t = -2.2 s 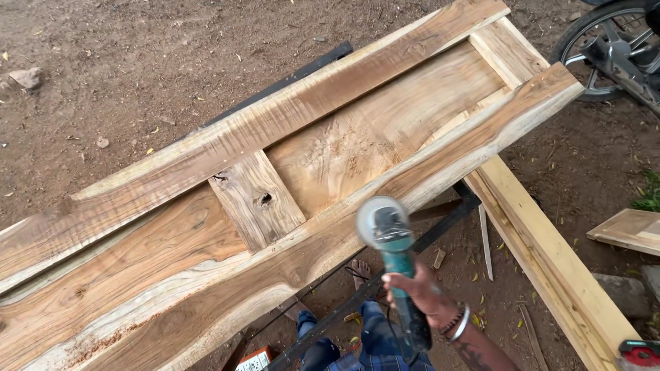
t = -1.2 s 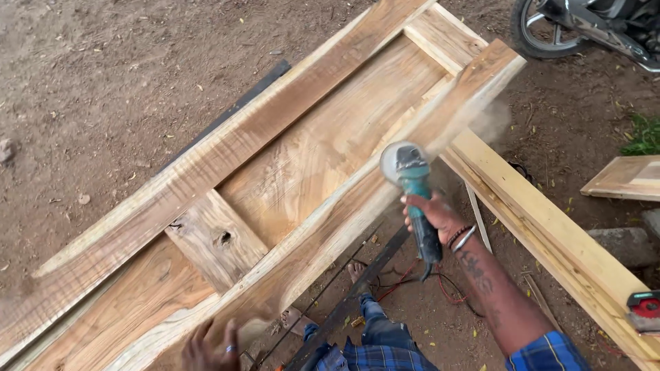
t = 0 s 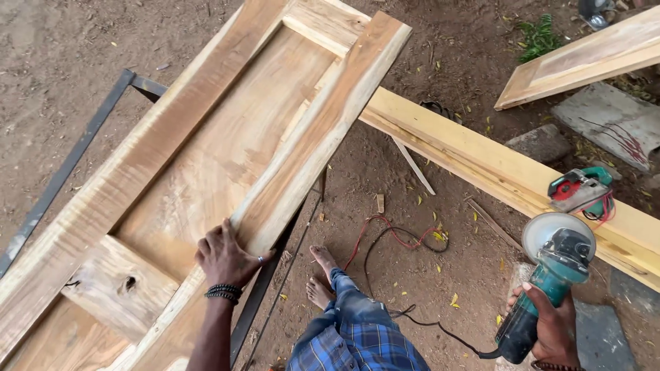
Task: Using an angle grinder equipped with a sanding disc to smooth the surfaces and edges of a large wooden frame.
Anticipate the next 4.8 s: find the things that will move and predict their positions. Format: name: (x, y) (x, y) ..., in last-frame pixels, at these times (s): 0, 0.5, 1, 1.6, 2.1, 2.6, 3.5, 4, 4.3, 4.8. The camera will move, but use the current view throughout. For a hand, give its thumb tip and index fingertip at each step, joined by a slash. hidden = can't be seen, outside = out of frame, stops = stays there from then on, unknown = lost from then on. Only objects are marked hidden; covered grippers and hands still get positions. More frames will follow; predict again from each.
teal angle grinder with sanding disc: (543, 289) (523, 283) (495, 258) (327, 214) (387, 108) (380, 60) (308, 1) (284, 8) (273, 25) outside
large panelled wooden door frame: (122, 286) (110, 297) (110, 280) (124, 278) (229, 70) stops
left hand: (274, 259)/(224, 221) (272, 256)/(222, 219) (263, 267)/(231, 238) (265, 298)/(220, 293) unknown
right hand: (525, 285)/(534, 276) (508, 283)/(514, 274) (481, 263)/(486, 251) (323, 232)/(319, 214) (382, 117)/(380, 117) (373, 58)/(373, 67) outside/(302, 8) (276, 6)/(282, 17) (264, 20)/(268, 33) outside/(304, 5)

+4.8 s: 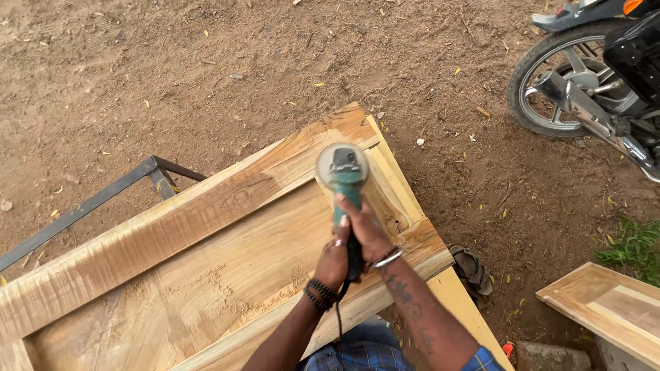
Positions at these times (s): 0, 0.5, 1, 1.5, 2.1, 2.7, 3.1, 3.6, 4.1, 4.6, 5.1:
teal angle grinder with sanding disc: (348, 202) (312, 172) (254, 232) (354, 209) (391, 227) (422, 273) (385, 256) (333, 208) (366, 250) (390, 294) (313, 205)
left hand: (338, 223)/(360, 251) (310, 188)/(331, 217) (256, 254)/(292, 270) (351, 229)/(375, 260) (389, 248)/(400, 274) (415, 303)/(416, 315) (377, 279)/(379, 289) (323, 225)/(343, 262) (361, 270)/(378, 304) (381, 319)/(390, 336) (308, 220)/(326, 253)
right hand: (338, 198)/(339, 197) (305, 166)/(305, 164) (242, 236)/(248, 232) (343, 208)/(346, 209) (383, 225)/(383, 225) (413, 278)/(409, 275) (378, 258)/(376, 258) (327, 203)/(328, 206) (363, 247)/(361, 247) (386, 297)/(379, 296) (309, 201)/(312, 202)

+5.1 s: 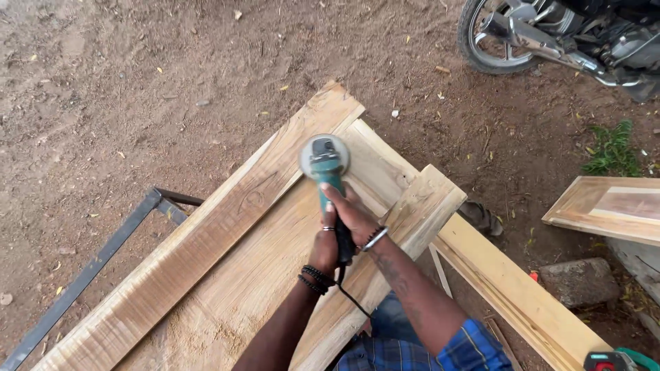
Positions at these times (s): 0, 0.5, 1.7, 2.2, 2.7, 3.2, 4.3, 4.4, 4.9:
teal angle grinder with sanding disc: (330, 191) (368, 238) (409, 252) (431, 231) (409, 251) (378, 303) outside outside outside
left hand: (330, 207)/(355, 234) (364, 262)/(390, 291) (412, 289)/(401, 274) (426, 250)/(426, 260) (413, 278)/(412, 281) (388, 329)/(398, 328) outside outside outside
right hand: (327, 186)/(328, 189) (364, 239)/(363, 239) (412, 264)/(405, 252) (431, 233)/(423, 235) (410, 260)/(404, 257) (376, 322)/(373, 314) outside outside outside

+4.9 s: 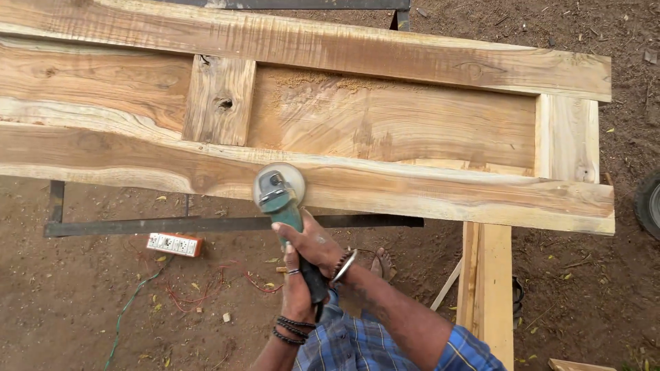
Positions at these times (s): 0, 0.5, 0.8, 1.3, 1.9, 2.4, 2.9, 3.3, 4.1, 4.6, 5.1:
teal angle grinder with sanding disc: (289, 225) (401, 230) (468, 243) (570, 269) (252, 219) (229, 192) (256, 189) (273, 202) (229, 191) (246, 114) (244, 132)
left hand: (286, 251)/(320, 257) (399, 254)/(423, 263) (465, 265)/(482, 285) (580, 287)/(561, 319) (256, 242)/(285, 263) (226, 214)/(263, 238) (251, 210)/(283, 238) (262, 222)/(287, 253) (224, 214)/(254, 236) (243, 124)/(271, 158) (238, 146)/(266, 177)
right hand: (274, 228)/(283, 221) (397, 229)/(392, 225) (468, 242)/(459, 242) (572, 263)/(550, 264) (234, 222)/(245, 220) (206, 191)/(225, 192) (236, 189)/(254, 192) (249, 201)/(265, 204) (207, 183)/(223, 186) (233, 94)/(241, 107) (230, 120)/(240, 132)

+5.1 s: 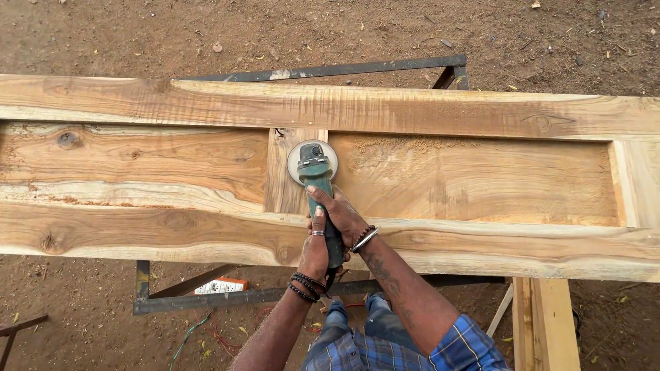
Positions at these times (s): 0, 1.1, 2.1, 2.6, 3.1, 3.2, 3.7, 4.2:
teal angle grinder with sanding disc: (321, 197) (318, 238) (314, 285) (382, 265) (479, 284) (509, 290) (534, 290) (281, 287)
left hand: (317, 212)/(342, 239) (318, 256)/(343, 279) (313, 308)/(344, 315) (377, 291)/(405, 308) (474, 304)/(492, 333) (505, 309)/(514, 338) (533, 312)/(514, 340) (278, 314)/(306, 331)
right hand: (312, 188)/(313, 194) (308, 234)/(311, 235) (301, 288)/(307, 278) (370, 266)/(374, 261) (473, 283)/(468, 281) (503, 287)/(497, 285) (534, 290)/(512, 285) (269, 303)/(273, 290)

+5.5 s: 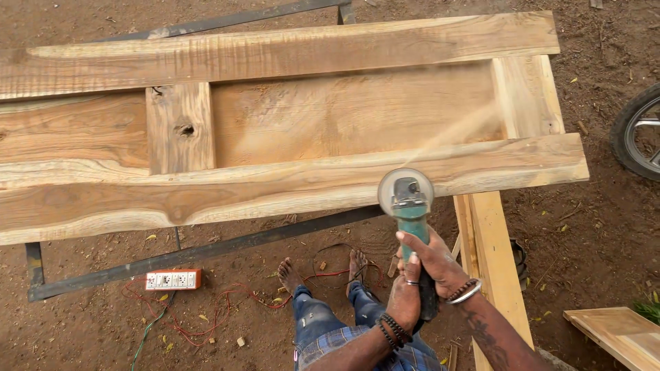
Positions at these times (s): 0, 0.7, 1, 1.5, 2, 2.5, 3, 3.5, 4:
teal angle grinder with sanding disc: (412, 234) (485, 214) (406, 219) (253, 250) (156, 272) (345, 239) (518, 205) (489, 166) (463, 102)
left hand: (410, 257)/(432, 280) (493, 229)/(472, 253) (407, 242)/(402, 261) (252, 274)/(268, 270) (157, 295)/(199, 292) (334, 260)/(348, 273) (509, 215)/(480, 238) (488, 176)/(469, 198) (465, 104)/(452, 142)
right hand: (400, 237)/(402, 234) (487, 206)/(473, 210) (404, 217)/(395, 222) (239, 252)/(245, 250) (135, 280)/(156, 268) (340, 241)/(339, 238) (525, 197)/(503, 201) (492, 158)/(468, 172) (467, 86)/(449, 102)

